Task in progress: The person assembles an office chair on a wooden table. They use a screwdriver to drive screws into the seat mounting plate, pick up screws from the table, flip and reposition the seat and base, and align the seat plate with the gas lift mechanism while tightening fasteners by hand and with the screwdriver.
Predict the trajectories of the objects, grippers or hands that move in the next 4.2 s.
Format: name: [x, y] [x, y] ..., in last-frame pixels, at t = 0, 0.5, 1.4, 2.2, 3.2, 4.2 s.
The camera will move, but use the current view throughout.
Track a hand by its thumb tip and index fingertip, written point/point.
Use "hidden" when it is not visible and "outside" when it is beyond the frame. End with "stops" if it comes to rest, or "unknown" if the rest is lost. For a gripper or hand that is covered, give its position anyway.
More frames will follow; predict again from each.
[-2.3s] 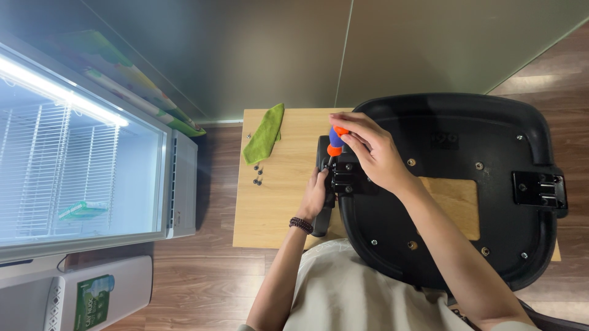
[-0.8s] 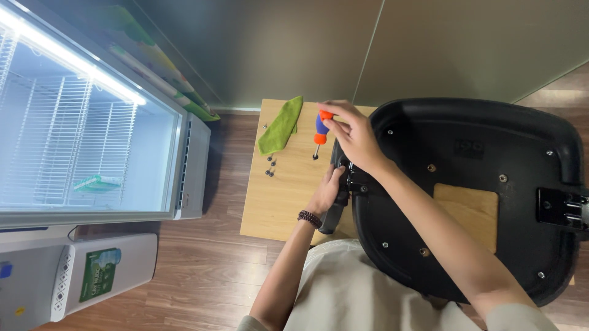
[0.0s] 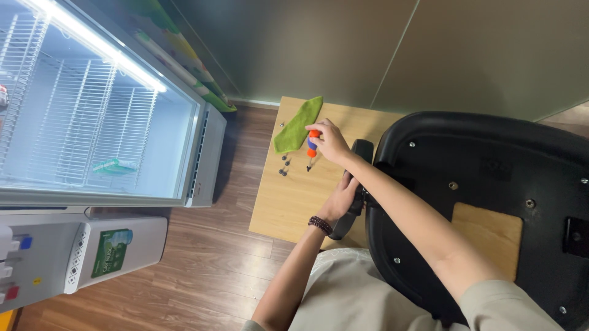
orange and blue screwdriver: [313, 148] [314, 148] [317, 150] [318, 152] [322, 156] [320, 157]
left hand: [359, 173]/[362, 170] [357, 175]/[359, 171] [360, 175]/[360, 169] [347, 179]/[359, 177] [313, 171]/[305, 165] [316, 171]/[311, 165]
right hand: [311, 138]/[307, 129] [315, 139]/[311, 131] [314, 150]/[314, 139] [318, 156]/[314, 147] stops

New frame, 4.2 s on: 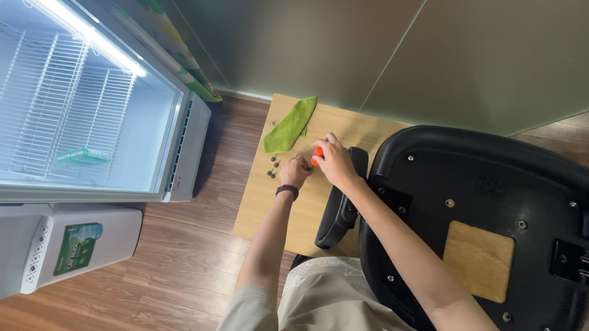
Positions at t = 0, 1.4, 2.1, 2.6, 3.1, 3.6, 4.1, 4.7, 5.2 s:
orange and blue screwdriver: [317, 157] [319, 154] [318, 153] [320, 152] [322, 147] [324, 144] [338, 122] [383, 190] [373, 190]
single black screw: [308, 168] [315, 164] hidden hidden hidden [309, 178] [314, 182] stops
bunch of black screws: [273, 167] [279, 160] [284, 160] stops
left hand: [311, 170]/[305, 164] [287, 167]/[271, 153] [311, 171]/[303, 156] [316, 168]/[314, 161] [306, 178]/[304, 176] [312, 181]/[305, 173] [345, 184]/[345, 181] [349, 169]/[361, 176] [346, 170]/[355, 172]
right hand: [317, 157]/[315, 147] [316, 155]/[317, 146] [316, 154]/[316, 146] [317, 150]/[319, 142] [321, 145]/[322, 136] [324, 140]/[326, 130] [351, 116]/[357, 103] [396, 180]/[398, 162] [380, 188]/[384, 168]

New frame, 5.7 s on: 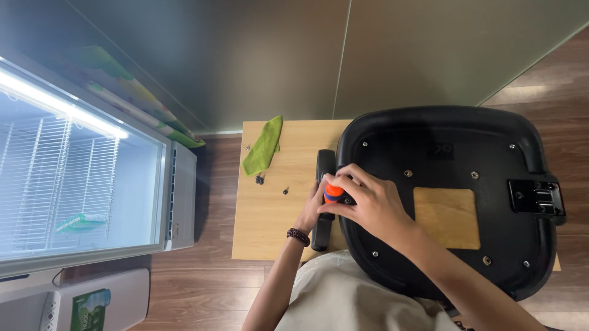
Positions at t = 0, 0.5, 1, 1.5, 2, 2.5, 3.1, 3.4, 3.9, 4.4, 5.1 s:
right hand: [321, 205]/[328, 179] [329, 200]/[321, 179] [323, 202]/[320, 175] [334, 186]/[331, 164] [325, 191]/[324, 172] [330, 196]/[331, 183] [339, 188]/[333, 169] [330, 193]/[330, 171] [333, 189]/[331, 169] [335, 186]/[333, 169] [334, 180]/[325, 162]

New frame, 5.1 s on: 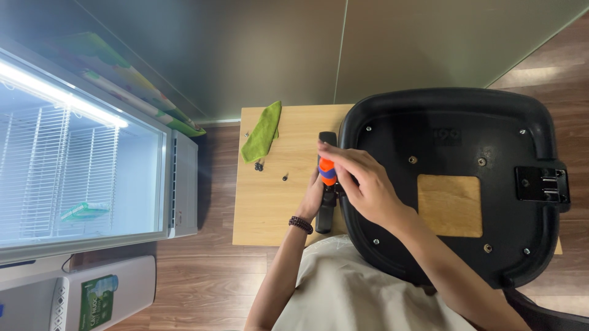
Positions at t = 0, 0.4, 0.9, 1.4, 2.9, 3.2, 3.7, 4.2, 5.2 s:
right hand: [331, 168]/[322, 149] [333, 175]/[327, 156] [326, 176]/[328, 160] [330, 175]/[329, 163] [331, 174]/[333, 159] [333, 170]/[339, 152] [328, 179]/[330, 165] [327, 176]/[333, 163] [325, 179]/[327, 165]

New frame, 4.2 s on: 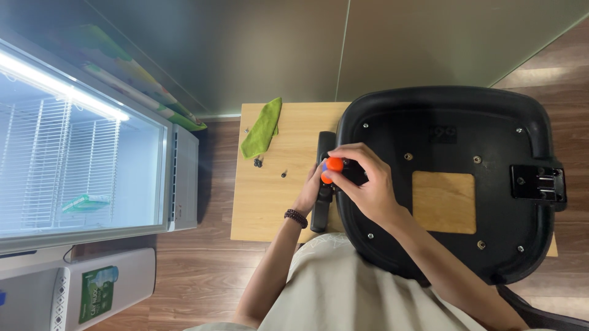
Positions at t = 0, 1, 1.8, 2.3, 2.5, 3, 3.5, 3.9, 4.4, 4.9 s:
orange and blue screwdriver: [330, 170] [332, 173] [342, 173] [346, 173] [344, 172] [343, 171] [338, 170] stops
right hand: [328, 173]/[335, 160] [326, 176]/[328, 162] [343, 168]/[339, 156] [339, 177]/[343, 158] [344, 172]/[342, 155] stops

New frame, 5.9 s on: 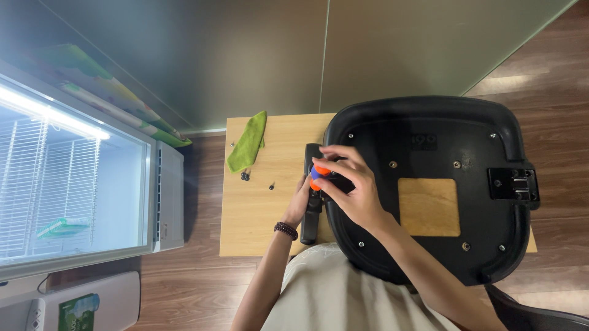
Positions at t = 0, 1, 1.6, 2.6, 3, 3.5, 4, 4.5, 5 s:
orange and blue screwdriver: [318, 177] [321, 174] [323, 178] [309, 174] [317, 168] [319, 171] [345, 183] [332, 165] [287, 146]
right hand: [319, 179]/[316, 160] [319, 175]/[319, 161] [318, 181]/[321, 163] [308, 178]/[309, 158] [304, 175]/[311, 150] [303, 170]/[305, 159] [313, 199]/[318, 184] [315, 190]/[314, 187] [280, 175]/[275, 168]

